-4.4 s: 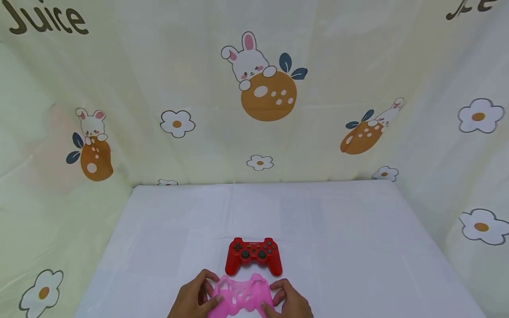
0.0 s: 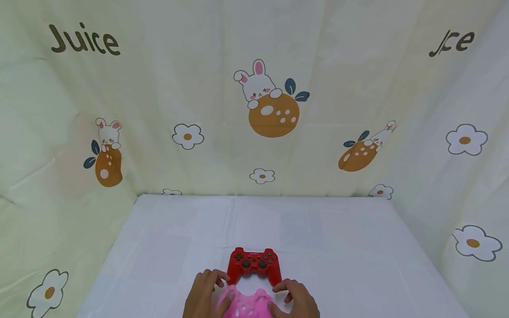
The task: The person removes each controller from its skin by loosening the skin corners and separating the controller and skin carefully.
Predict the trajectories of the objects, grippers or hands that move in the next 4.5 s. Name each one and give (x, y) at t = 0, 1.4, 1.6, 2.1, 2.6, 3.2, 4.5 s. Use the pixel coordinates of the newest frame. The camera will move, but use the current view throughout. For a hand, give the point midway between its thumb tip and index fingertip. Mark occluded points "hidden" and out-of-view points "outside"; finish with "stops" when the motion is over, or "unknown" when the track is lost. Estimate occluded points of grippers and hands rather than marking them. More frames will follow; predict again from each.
red game controller: (254, 262) (252, 260) (251, 258) (250, 246) (255, 234) (261, 230) (262, 229)
left hand: (242, 282) (242, 259) (240, 257) (239, 244) (244, 233) (249, 228) (233, 289)
right hand: (278, 291) (277, 265) (275, 263) (274, 250) (279, 240) (274, 233) (274, 299)

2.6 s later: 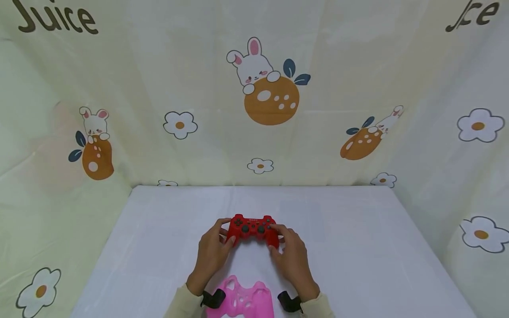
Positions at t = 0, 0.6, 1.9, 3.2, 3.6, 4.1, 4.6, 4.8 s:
pink silicone controller skin: (243, 299) (243, 299) (241, 298) (232, 286) (219, 271) (203, 254) (192, 239) (189, 235)
left hand: (242, 227) (247, 222) (231, 284) (221, 279) (208, 267) (192, 252) (183, 237) (181, 232)
right hand: (278, 234) (272, 226) (273, 293) (264, 280) (251, 266) (235, 249) (224, 233) (219, 228)

